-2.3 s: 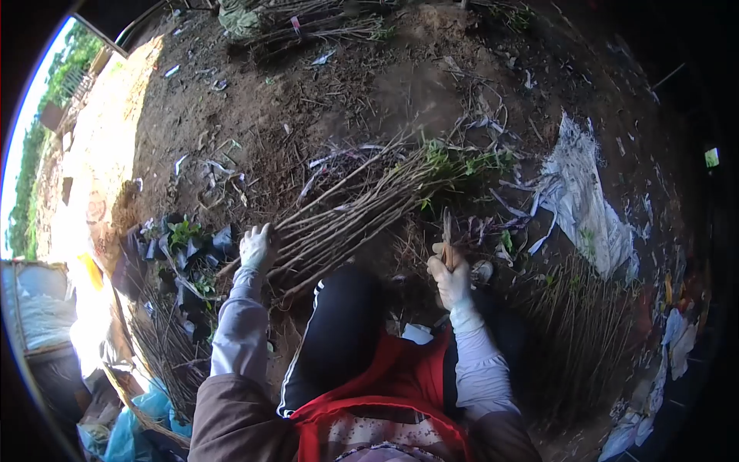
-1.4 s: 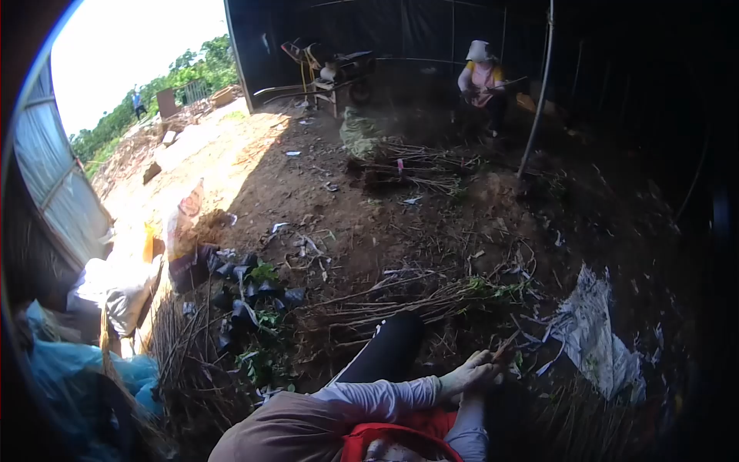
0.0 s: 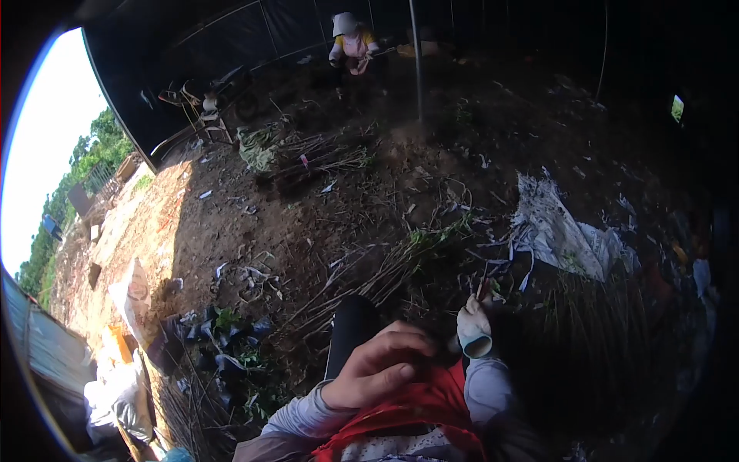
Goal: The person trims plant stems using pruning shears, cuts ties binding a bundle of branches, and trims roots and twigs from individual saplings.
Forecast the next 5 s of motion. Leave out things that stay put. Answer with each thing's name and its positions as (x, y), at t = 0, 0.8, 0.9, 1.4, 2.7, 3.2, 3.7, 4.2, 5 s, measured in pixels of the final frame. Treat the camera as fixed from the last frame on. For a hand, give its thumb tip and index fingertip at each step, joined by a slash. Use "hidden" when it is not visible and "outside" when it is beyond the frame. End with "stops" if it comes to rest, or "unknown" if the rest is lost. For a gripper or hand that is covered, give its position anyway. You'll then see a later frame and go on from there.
red-handled pruning shears: (480, 290) (469, 296) (470, 295) (463, 296) (461, 296) (461, 297) (461, 297) (465, 293) (489, 282)
off-white work glove with green cuff: (473, 328) (441, 333) (440, 333) (439, 336) (436, 335) (436, 335) (436, 336) (436, 332) (432, 312)
left hand: (408, 377)/(425, 360) outside outside outside/(453, 458) outside outside outside (417, 315)/(408, 297) (411, 320)/(422, 311)
right hand: (473, 297)/(471, 291) (461, 305)/(464, 308) (462, 306)/(465, 308) (455, 308)/(461, 308) (452, 310)/(457, 310) (451, 310)/(455, 310) (451, 310)/(455, 312) (451, 304)/(452, 307) (472, 285)/(470, 288)

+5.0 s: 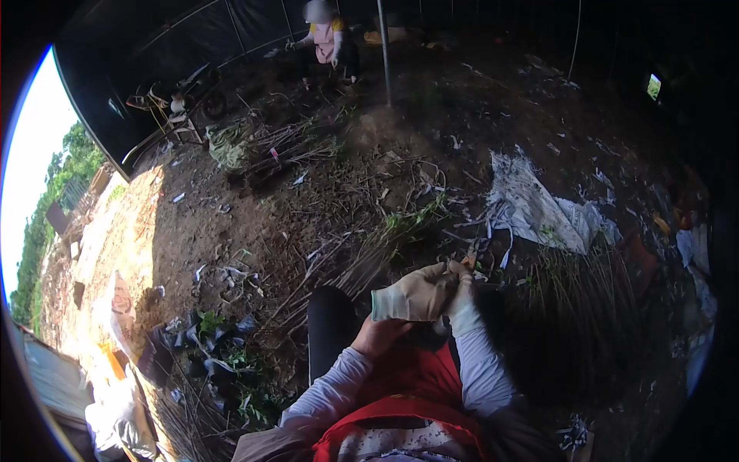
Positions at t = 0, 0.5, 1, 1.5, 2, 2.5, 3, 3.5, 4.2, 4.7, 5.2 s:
red-handled pruning shears: (469, 261) (467, 267) (442, 271) (405, 297) (409, 296) (406, 318) (388, 331) (374, 362) (382, 318) (395, 314) (415, 264)
off-white work glove with green cuff: (413, 296) (410, 299) (379, 282) (394, 293) (392, 291) (392, 289) (391, 283) (376, 299) (393, 302) (402, 306) (359, 256)
left hand: (392, 306)/(403, 295) (373, 296)/(385, 292) (388, 286)/(386, 282) (397, 295)/(391, 294) (390, 289)/(404, 303) (389, 275)/(400, 275) (425, 282)/(424, 257) (368, 270)/(392, 258) (397, 300)/(405, 304) (419, 324)/(431, 299) (351, 225)/(367, 219)
right hand: (451, 265)/(450, 269) (452, 273)/(447, 273) (421, 285)/(428, 278) (405, 308)/(416, 301) (412, 307)/(423, 300) (405, 325)/(409, 313) (386, 335)/(396, 326) (374, 364)/(382, 352) (390, 321)/(394, 307) (387, 334)/(388, 331) (388, 294)/(390, 285)

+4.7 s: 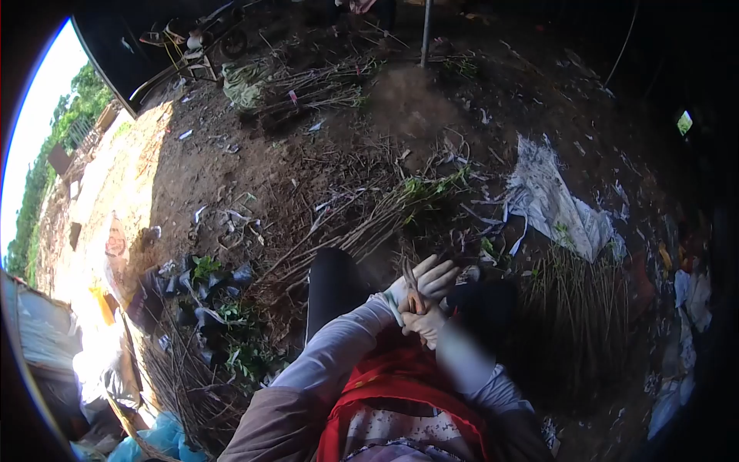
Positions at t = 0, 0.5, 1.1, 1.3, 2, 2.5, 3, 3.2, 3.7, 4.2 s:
red-handled pruning shears: (413, 293) (449, 246) (442, 251) (444, 245) (409, 282) (402, 289) (441, 236) (427, 231) (406, 239) (420, 256)
bare branched sapling with roots: (386, 256) (386, 256) (386, 256) (386, 256) (386, 256) (386, 256) (386, 256) (386, 256) (337, 207) (214, 181)
off-white work glove with green cuff: (420, 284) (385, 224) (379, 217) (383, 221) (384, 232) (373, 221) (270, 203) (293, 254) (302, 259) (186, 227)
left hand: (432, 305)/(450, 281) (382, 189)/(401, 184) (351, 188)/(384, 176) (358, 193)/(390, 183) (364, 197)/(393, 190) (361, 183)/(382, 174) (277, 181)/(281, 177) (305, 239)/(303, 240) (315, 248)/(310, 250) (174, 204)/(185, 203)
right hand: (401, 313)/(403, 310) (413, 273)/(417, 263) (398, 277)/(406, 264) (403, 270)/(410, 262) (399, 290)/(404, 279) (396, 297)/(398, 283) (433, 246)/(437, 233) (419, 243)/(420, 235) (408, 243)/(408, 231) (418, 262)/(421, 252)

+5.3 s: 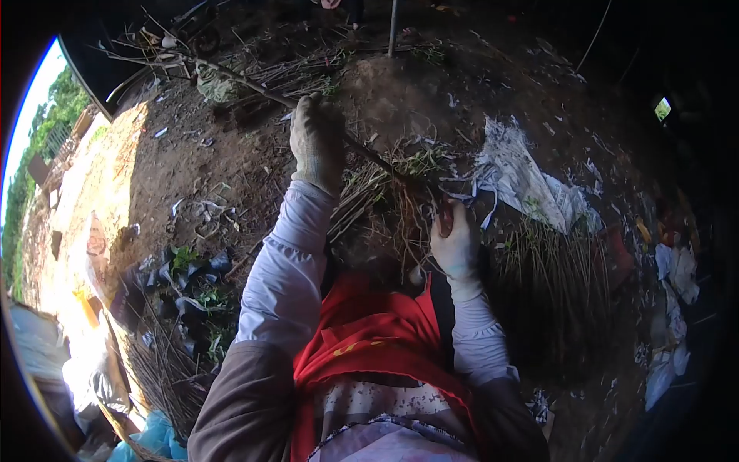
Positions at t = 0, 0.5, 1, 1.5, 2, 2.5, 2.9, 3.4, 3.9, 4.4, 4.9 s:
red-handled pruning shears: (442, 211) (428, 209) (454, 200) (422, 218) (409, 247) (393, 270) (399, 271) (439, 246) (416, 249) (418, 208) (404, 218)
bare branched sapling with roots: (294, 105) (299, 111) (268, 119) (298, 141) (278, 147) (283, 140) (271, 128) (288, 118) (327, 115) (297, 97) (301, 114)
off-white work glove with green cuff: (316, 141) (322, 157) (299, 158) (340, 198) (319, 195) (322, 200) (312, 184) (324, 180) (347, 189) (325, 146) (322, 161)
left hand: (315, 98)/(321, 96) (323, 110)/(325, 109) (298, 118)/(296, 124) (338, 163)/(339, 164) (315, 163)/(314, 166) (319, 165)/(320, 165) (313, 153)/(312, 151) (324, 150)/(330, 146) (354, 155)/(366, 156) (328, 110)/(345, 108) (326, 117)/(332, 119)
right hand: (437, 217)/(446, 205) (436, 223)/(445, 209) (443, 213)/(448, 207) (421, 233)/(427, 225) (418, 266)/(422, 247) (394, 279)/(403, 268) (403, 280)/(403, 271) (426, 259)/(432, 250) (413, 257)/(418, 251) (419, 222)/(430, 202) (410, 234)/(420, 215)

